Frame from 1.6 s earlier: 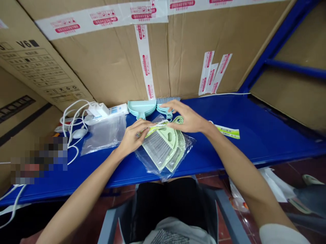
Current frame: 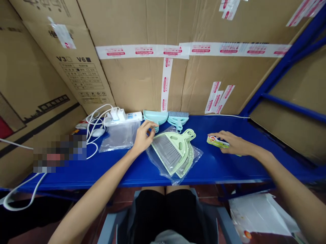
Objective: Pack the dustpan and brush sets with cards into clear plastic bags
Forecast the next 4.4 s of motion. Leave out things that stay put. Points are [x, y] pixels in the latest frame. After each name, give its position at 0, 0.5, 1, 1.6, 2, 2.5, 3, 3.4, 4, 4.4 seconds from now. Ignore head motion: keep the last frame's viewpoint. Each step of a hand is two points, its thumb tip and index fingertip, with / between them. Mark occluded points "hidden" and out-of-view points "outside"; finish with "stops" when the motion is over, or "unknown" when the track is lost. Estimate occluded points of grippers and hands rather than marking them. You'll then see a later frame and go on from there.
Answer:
bunch of yellow-green label cards: [218, 142] [224, 147] stops
green dustpan: [172, 149] [173, 150] [170, 155] [170, 162] [168, 157] [166, 141] [171, 141] [180, 146] [179, 143] [179, 143]
green dustpan: [184, 163] [184, 163] [176, 166] [173, 172] [171, 169] [167, 153] [173, 156] [189, 167] [177, 167] [177, 167]
green hand brush: [173, 146] [174, 147] [171, 152] [172, 162] [169, 157] [166, 139] [172, 139] [177, 142] [176, 140] [176, 140]
clear plastic bags: [173, 157] [174, 157] [171, 160] [164, 156] [161, 152] [170, 134] [177, 126] [233, 92] [151, 99] [123, 123]
left hand: [153, 129]/[158, 127] [158, 133]/[163, 133] [167, 146]/[170, 145] [165, 190]/[180, 180] [158, 175]/[172, 170] [156, 147]/[164, 145] [170, 154]/[151, 129] [181, 169]/[182, 147] [182, 167]/[181, 141] [122, 126]/[121, 117]
right hand: [221, 148]/[208, 136] [206, 135]/[201, 128] [188, 140]/[194, 144] [192, 172]/[193, 179] [193, 164]/[191, 159] [179, 131]/[178, 134] [192, 101]/[191, 103] [226, 91]/[225, 81] [173, 94]/[173, 91] [127, 138]/[123, 138]

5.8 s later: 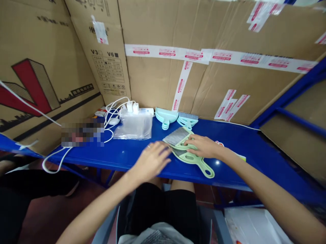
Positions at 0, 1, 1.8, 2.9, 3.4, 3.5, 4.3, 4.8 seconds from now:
green dustpan: [182, 139] [162, 110] [168, 115] stops
green dustpan: [190, 155] [192, 151] [193, 153] [174, 112] [173, 111] [173, 113] [178, 116] [178, 116]
green hand brush: [181, 138] [162, 104] [219, 110] [216, 114] [208, 115] [208, 115] [220, 112] [212, 116]
green hand brush: [187, 154] [186, 150] [187, 150] [172, 109] [172, 107] [171, 109] [204, 108] [203, 115]
left hand: [166, 156]/[169, 148] [190, 183]/[191, 174] [189, 171]/[191, 162] [177, 113]/[172, 112] [179, 114]/[171, 109] [182, 112]/[171, 110] [202, 120]/[205, 115] [205, 126]/[202, 126]
right hand: [188, 151]/[185, 148] [161, 113]/[164, 111] [212, 119]/[215, 125] [210, 122]/[210, 125] [205, 126]/[203, 127] [204, 125]/[203, 127] [215, 121]/[213, 119] [208, 126]/[207, 124]

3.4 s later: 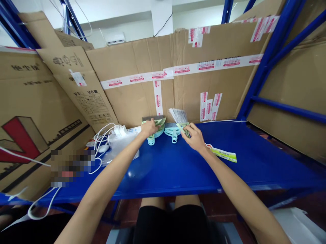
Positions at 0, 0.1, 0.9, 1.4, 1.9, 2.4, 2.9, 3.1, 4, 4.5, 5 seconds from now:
green dustpan: [154, 125] [153, 126] [161, 128] [161, 128] [161, 128] [154, 128] [152, 127] [148, 126] [147, 127] [149, 128] [149, 128]
green hand brush: [181, 122] [181, 121] [193, 115] [188, 121] [186, 124] [177, 132] [182, 129] [174, 123] [173, 125] stops
green hand brush: [154, 121] [153, 123] [181, 115] [183, 122] [178, 125] [176, 135] [181, 131] [173, 125] [173, 127] stops
left hand: [160, 126]/[153, 123] [162, 124]/[154, 124] [180, 127]/[183, 121] [185, 131]/[185, 132] [183, 136]/[183, 136] [167, 132]/[166, 131] [155, 134]/[155, 136] [155, 139]/[154, 132] [152, 143]/[154, 132] [154, 143]/[153, 130] [153, 142]/[151, 127]
right hand: [182, 132]/[182, 133] [182, 132]/[183, 133] [191, 125]/[191, 123] [187, 131]/[187, 129] [182, 135]/[181, 133] [173, 143]/[174, 137] [181, 136]/[181, 131] [175, 131]/[176, 126] [173, 138]/[169, 129] [172, 139]/[168, 129] [171, 135]/[168, 128]

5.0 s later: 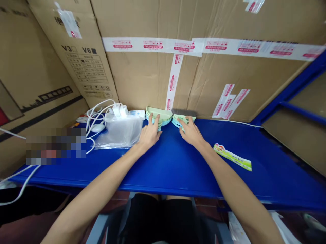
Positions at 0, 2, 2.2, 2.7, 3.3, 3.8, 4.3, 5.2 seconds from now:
bunch of yellow-green label cards: [233, 157] [207, 133] [210, 135] [210, 135] [207, 135] [211, 136] [225, 157] [231, 164]
yellow-green label card: [233, 157] [208, 134] [210, 135] [210, 136] [207, 136] [211, 136] [228, 160] [231, 164]
green dustpan: [159, 116] [159, 116] [159, 116] [159, 116] [156, 112] [179, 149] [181, 162] [188, 162]
green dustpan: [159, 114] [159, 114] [159, 114] [161, 114] [156, 108] [160, 143] [174, 158] [147, 168]
left hand: [161, 131]/[160, 114] [162, 118]/[155, 109] [162, 118]/[156, 109] [162, 122]/[159, 122] [157, 113]/[153, 114] [159, 190]/[162, 195] [183, 200]/[181, 199] [136, 215]/[145, 218]
right hand: [182, 127]/[179, 118] [211, 138]/[195, 127] [211, 139]/[198, 125] [210, 128]/[204, 118] [203, 132]/[198, 122] [209, 138]/[199, 123] [213, 154]/[207, 146] [183, 200]/[176, 168]

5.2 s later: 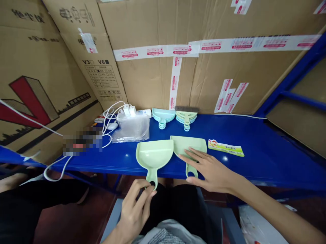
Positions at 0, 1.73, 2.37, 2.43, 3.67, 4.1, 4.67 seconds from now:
bunch of yellow-green label cards: [226, 148] hidden [218, 152] stops
green dustpan: [190, 149] [192, 143] stops
green dustpan: [154, 155] [155, 142] [162, 141] [162, 141] [158, 142] stops
green hand brush: [186, 114] [186, 114] [186, 114] [186, 114] [184, 115] [185, 111] [161, 138]
green hand brush: [186, 116] [186, 116] [186, 116] [186, 116] [184, 116] [185, 112] [158, 141]
left hand: [148, 188]/[155, 189] [138, 142]/[151, 124] [150, 153]/[167, 152] [151, 152]/[167, 151] [159, 161]/[164, 153] [157, 158]/[161, 151] [148, 146]/[150, 143]

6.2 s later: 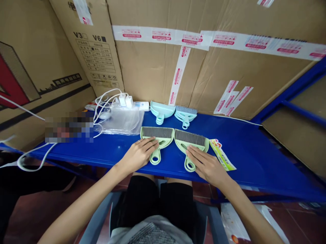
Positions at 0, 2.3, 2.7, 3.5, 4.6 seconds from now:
bunch of yellow-green label cards: [223, 155] [222, 154] [223, 152] [227, 145] [166, 120]
yellow-green label card: [223, 155] [223, 155] [223, 155] [223, 155] [225, 149]
left hand: [149, 152]/[160, 146] [156, 170]/[162, 158] [143, 148]/[151, 145] [159, 115]/[157, 123] [163, 127]/[164, 115]
right hand: [195, 162]/[183, 153] [209, 146]/[209, 136] [210, 142]/[215, 143] [225, 135]/[225, 135] [218, 134]/[212, 128]

